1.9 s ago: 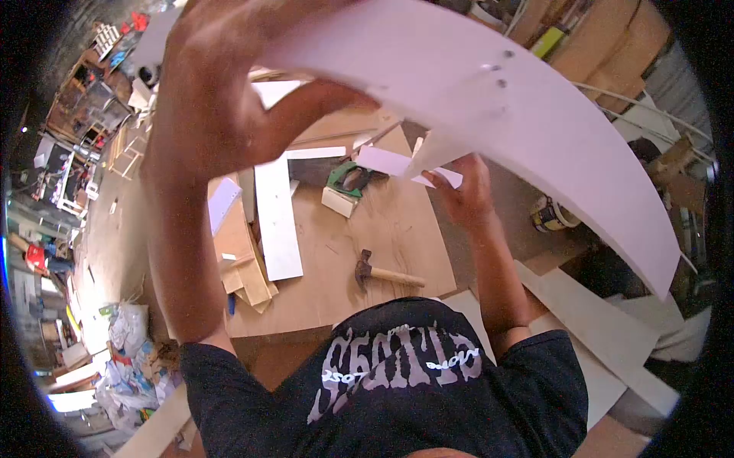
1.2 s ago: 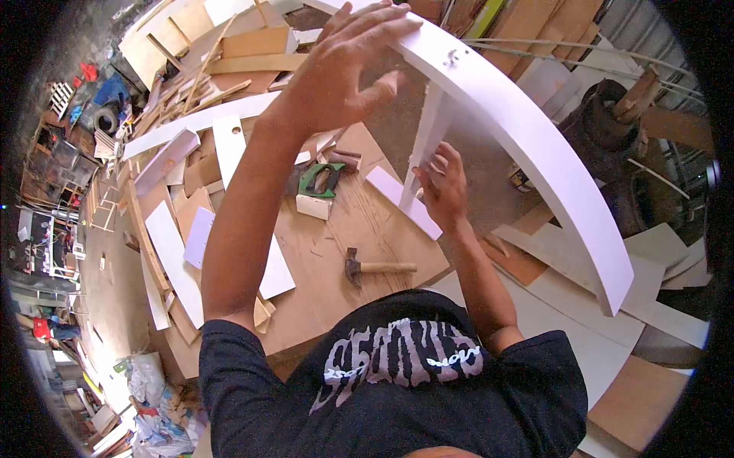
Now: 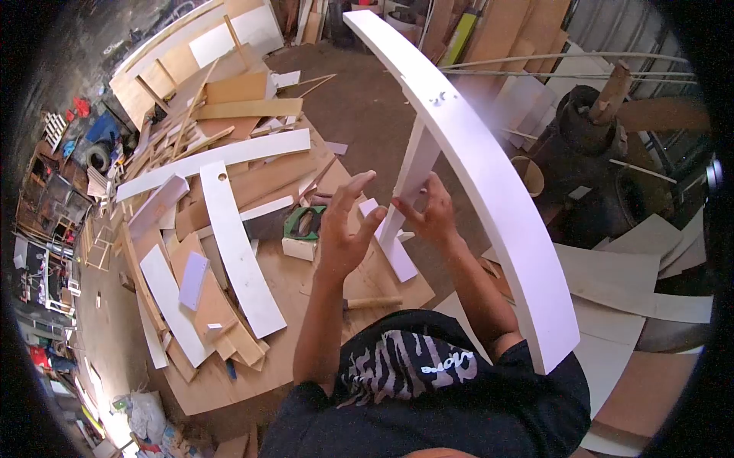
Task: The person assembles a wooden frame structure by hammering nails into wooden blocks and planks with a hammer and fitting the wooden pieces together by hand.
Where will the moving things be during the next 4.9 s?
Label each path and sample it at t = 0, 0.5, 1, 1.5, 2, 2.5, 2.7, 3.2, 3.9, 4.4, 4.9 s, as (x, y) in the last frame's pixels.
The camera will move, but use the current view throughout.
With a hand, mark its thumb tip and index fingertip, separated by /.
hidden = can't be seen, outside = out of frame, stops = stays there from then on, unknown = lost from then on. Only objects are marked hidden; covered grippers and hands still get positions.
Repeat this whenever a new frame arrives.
white wooden frame with long plank, upright and short crosspiece: (442, 132) (440, 138) (440, 138) (440, 138) (440, 138) (440, 138) (440, 138) (440, 138) (427, 147) (420, 154) (397, 157)
small white trapezoid wooden block: (219, 330) (219, 330) (219, 330) (219, 330) (214, 336) (254, 318) (257, 287) (376, 51) (415, 67) (405, 71) (386, 72)
left hand: (387, 210)/(372, 176) (371, 225)/(358, 201) (255, 327)/(254, 321) (215, 365)/(214, 359) (201, 355)/(190, 348) (237, 330)/(230, 318) (245, 303)/(232, 288) (382, 63)/(342, 31) (436, 77)/(403, 40) (432, 92)/(412, 61) (410, 87)/(388, 63)
right hand: (395, 201)/(416, 177) (403, 212)/(434, 170) (307, 311)/(310, 294) (227, 342)/(218, 325) (216, 332)/(217, 324) (259, 329)/(263, 315) (321, 306)/(320, 303) (435, 219)/(446, 208) (426, 152)/(440, 117) (396, 147)/(408, 120) (392, 142)/(381, 123)

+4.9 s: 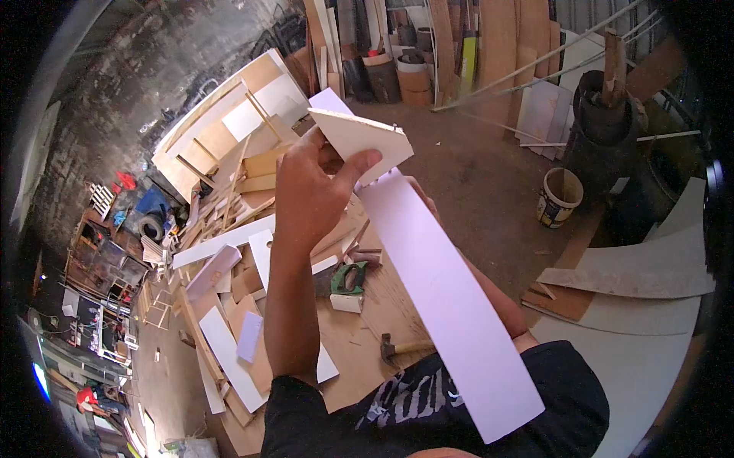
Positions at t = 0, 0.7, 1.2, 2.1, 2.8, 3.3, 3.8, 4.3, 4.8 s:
small white trapezoid wooden block: (365, 141) (350, 150) (347, 155) (352, 155) (360, 138) (361, 134) (357, 136) (350, 141) (338, 153)
left hand: (373, 155)/(354, 138) (365, 164)/(343, 149) (361, 169)/(345, 174) (353, 175)/(342, 171) (362, 158)/(350, 154) (355, 157)/(343, 150) (357, 161)/(339, 150) (353, 185)/(328, 157) (265, 125)/(278, 86)
right hand: (390, 199)/(379, 183) (372, 164)/(365, 143) (371, 164)/(361, 140) (371, 176)/(369, 141) (370, 147)/(378, 126) (365, 153)/(371, 132) (365, 154)/(364, 138) (357, 151)/(355, 142) (353, 162)/(350, 137)

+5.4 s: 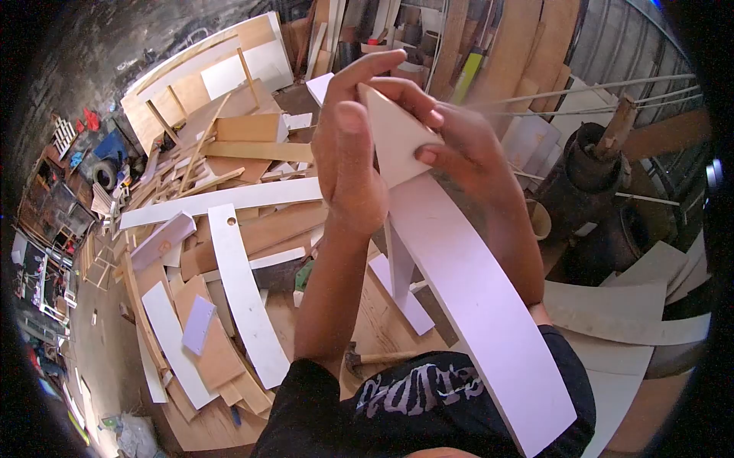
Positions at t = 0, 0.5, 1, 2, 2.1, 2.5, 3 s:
white wooden frame with long plank, upright and short crosspiece: (419, 208) (419, 208) (419, 208) (419, 208) (419, 208) (377, 221) (288, 258)
small white trapezoid wooden block: (398, 140) (409, 136) (406, 144) (400, 140) (389, 144) (317, 183) (196, 232)
left hand: (331, 104)/(391, 57) (351, 80)/(396, 52) (360, 83)/(394, 96) (362, 87)/(389, 97) (344, 79)/(378, 95) (298, 129)/(295, 129) (181, 230)/(160, 212)
right hand: (412, 158)/(415, 129) (407, 156)/(410, 128) (426, 141)/(414, 133) (443, 139)/(414, 121) (433, 168)/(409, 146) (377, 230)/(377, 202) (327, 260)/(323, 231)

